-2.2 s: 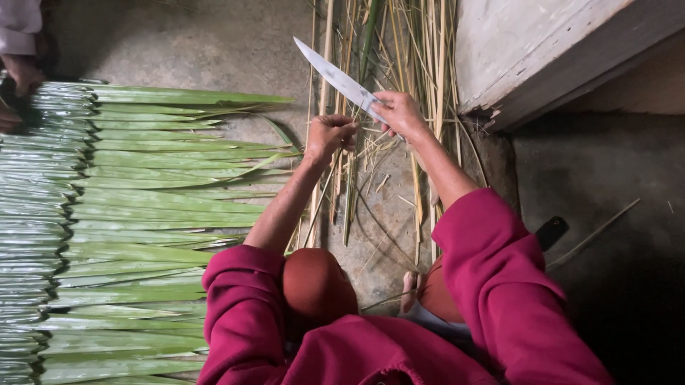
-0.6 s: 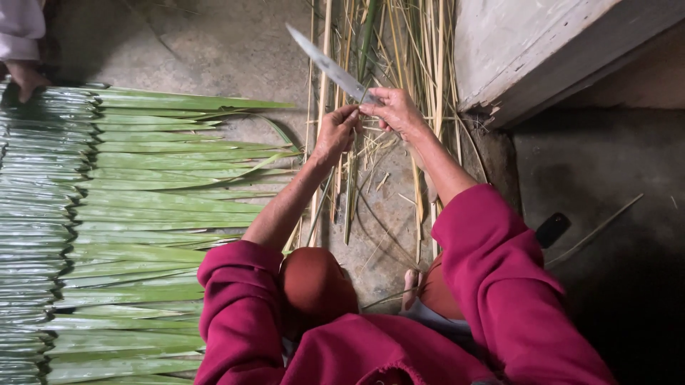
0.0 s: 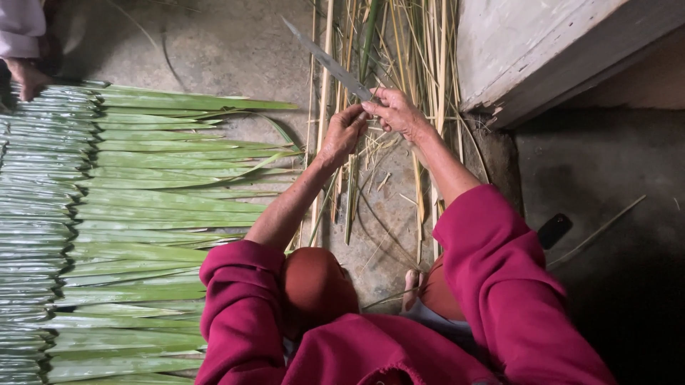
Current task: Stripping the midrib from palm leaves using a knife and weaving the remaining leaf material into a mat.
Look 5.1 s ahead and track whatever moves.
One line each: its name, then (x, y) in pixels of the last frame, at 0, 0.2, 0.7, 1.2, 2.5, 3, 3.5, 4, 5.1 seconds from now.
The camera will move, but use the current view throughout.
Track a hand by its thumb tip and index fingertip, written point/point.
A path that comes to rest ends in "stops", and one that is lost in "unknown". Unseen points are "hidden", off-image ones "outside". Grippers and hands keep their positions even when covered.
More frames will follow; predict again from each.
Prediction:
long knife with wooden handle: (353, 86) (354, 86) (355, 88) (356, 90) (355, 91) (356, 95) (378, 92) (390, 135) (375, 162)
thin palm midrib strip: (362, 111) (362, 111) (360, 111) (358, 109) (358, 111) (358, 112) (357, 113) (347, 98) (372, 68)
left hand: (363, 113)/(371, 109) (363, 114)/(372, 112) (361, 113)/(369, 105) (354, 110)/(365, 104) (357, 114)/(365, 113) (362, 119)/(369, 116) (355, 107)/(362, 110) (347, 97)/(349, 89) (368, 69)/(373, 65)
right hand: (364, 103)/(369, 90) (362, 103)/(367, 89) (361, 99)/(365, 90) (358, 99)/(361, 106) (355, 99)/(357, 103) (359, 103)/(361, 101) (377, 101)/(382, 100) (388, 142)/(390, 139) (390, 48)/(386, 40)

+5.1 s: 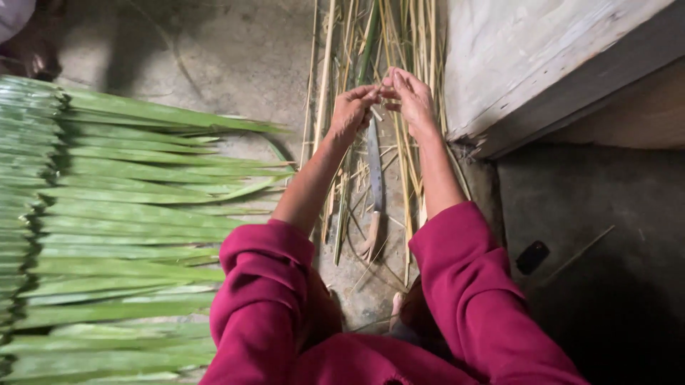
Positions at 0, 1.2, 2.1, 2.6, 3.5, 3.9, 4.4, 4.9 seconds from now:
left hand: (373, 94)/(377, 90) (380, 81)/(382, 89) (371, 80)/(373, 83) (373, 83)/(382, 84) (365, 82)/(367, 86) (361, 84)/(366, 86) (369, 84)/(374, 85) (379, 89)/(386, 88)
right hand: (396, 77)/(391, 70) (390, 64)/(398, 67) (380, 75)/(390, 78) (384, 78)/(393, 74) (373, 86)/(382, 91) (371, 91)/(381, 95) (374, 91)/(380, 83) (380, 99)/(385, 85)

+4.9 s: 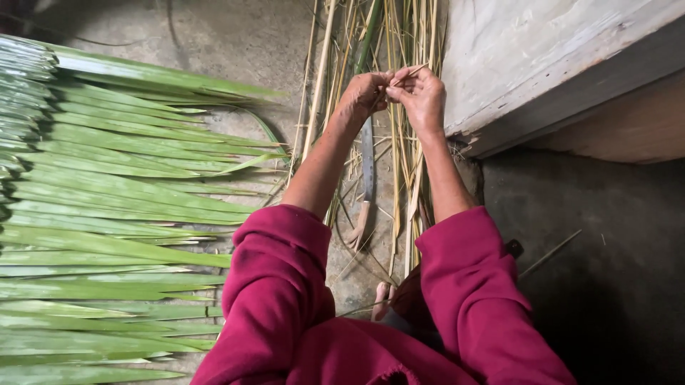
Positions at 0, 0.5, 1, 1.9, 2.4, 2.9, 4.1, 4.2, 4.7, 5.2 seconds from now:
thin palm midrib strip: (385, 89) (387, 86) (388, 81) (381, 84) (382, 86) (400, 79) (390, 79) (391, 79) (381, 81) (384, 85)
left hand: (387, 79)/(393, 79) (384, 82)/(389, 93) (382, 78)/(385, 86) (377, 73)/(378, 81) (385, 78)/(389, 86) (396, 85)/(391, 100) (381, 76)/(379, 90) (380, 75)/(379, 89) (369, 73)/(373, 84) (381, 78)/(388, 90)
right hand: (390, 89)/(398, 74) (399, 79)/(412, 66) (395, 79)/(406, 80) (388, 83)/(398, 86) (390, 82)/(396, 71) (412, 68)/(419, 63) (401, 75)/(407, 73) (401, 75)/(406, 74) (400, 70)/(405, 71) (389, 82)/(393, 66)

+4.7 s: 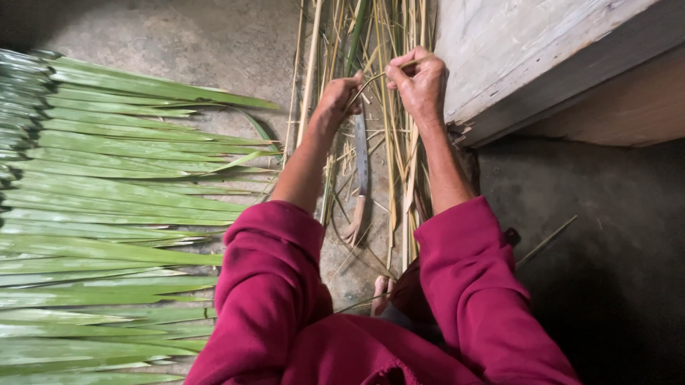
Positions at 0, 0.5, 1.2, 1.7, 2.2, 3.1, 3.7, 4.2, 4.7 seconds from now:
thin palm midrib strip: (371, 79) (375, 83) (383, 85) (393, 77) (399, 84) (377, 92) (372, 87) (367, 88) (365, 87)
left hand: (360, 72)/(364, 82) (371, 76)/(379, 88) (377, 83)/(367, 109) (385, 76)/(374, 103) (392, 84)/(379, 111) (375, 92)/(377, 101) (365, 89)/(368, 98) (359, 93)/(365, 96) (356, 91)/(363, 95)
right hand: (389, 68)/(394, 69) (379, 79)/(383, 64) (403, 68)/(409, 60) (404, 64)/(396, 68) (426, 57)/(409, 81) (398, 63)/(398, 66) (389, 65)/(393, 69) (384, 65)/(388, 69) (382, 66)/(385, 69)

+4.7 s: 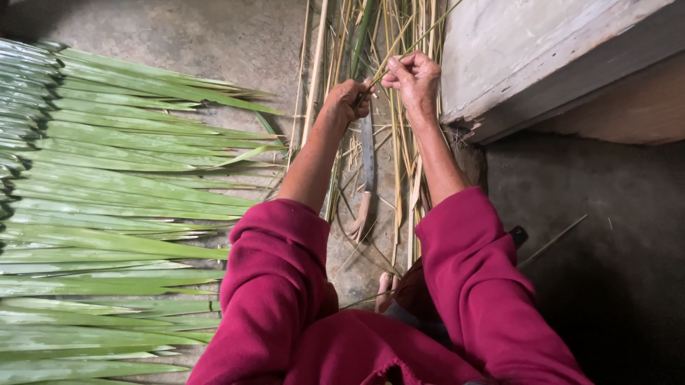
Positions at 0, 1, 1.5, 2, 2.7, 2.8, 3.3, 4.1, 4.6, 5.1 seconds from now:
thin palm midrib strip: (375, 82) (370, 87) (365, 90) (367, 86) (364, 86) (361, 87) (376, 82) (377, 77) (374, 79) (371, 76)
left hand: (365, 86)/(371, 90) (365, 81)/(365, 86) (364, 80)/(365, 84) (366, 80)/(370, 85) (362, 77)/(365, 80) (362, 75)/(364, 78) (377, 71)/(376, 91) (367, 60)/(361, 89) (370, 56)/(369, 86) (370, 50)/(374, 84)
right hand: (393, 60)/(396, 64) (379, 76)/(385, 75) (377, 77)/(376, 77) (374, 76)/(368, 81) (374, 75)/(370, 84) (367, 79)/(366, 86) (393, 62)/(391, 65) (391, 58)/(392, 63) (385, 63)/(382, 68) (372, 77)/(375, 79)

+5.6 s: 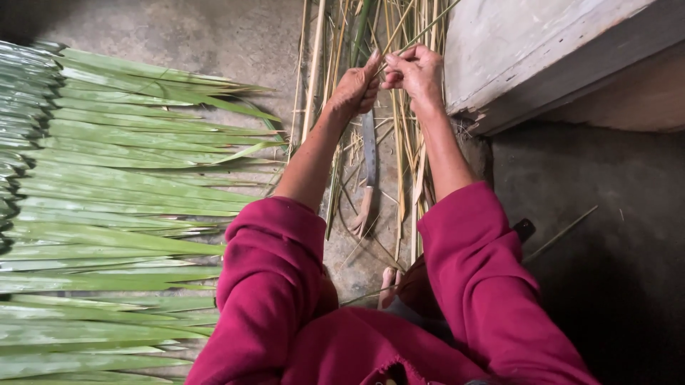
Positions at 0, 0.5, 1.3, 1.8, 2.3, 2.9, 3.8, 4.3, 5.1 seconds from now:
left hand: (375, 52)/(365, 85) (374, 53)/(366, 86) (374, 52)/(372, 86) (370, 53)/(368, 84) (366, 52)/(372, 83) (383, 54)/(374, 85) (373, 54)/(364, 86) (372, 52)/(375, 82) (368, 48)/(376, 74)
right hand: (391, 56)/(394, 58) (393, 56)/(397, 59) (381, 63)/(380, 67) (381, 63)/(381, 68) (379, 63)/(378, 67) (396, 56)/(399, 59) (394, 55)/(397, 60) (379, 66)/(378, 66) (369, 75)/(373, 75)

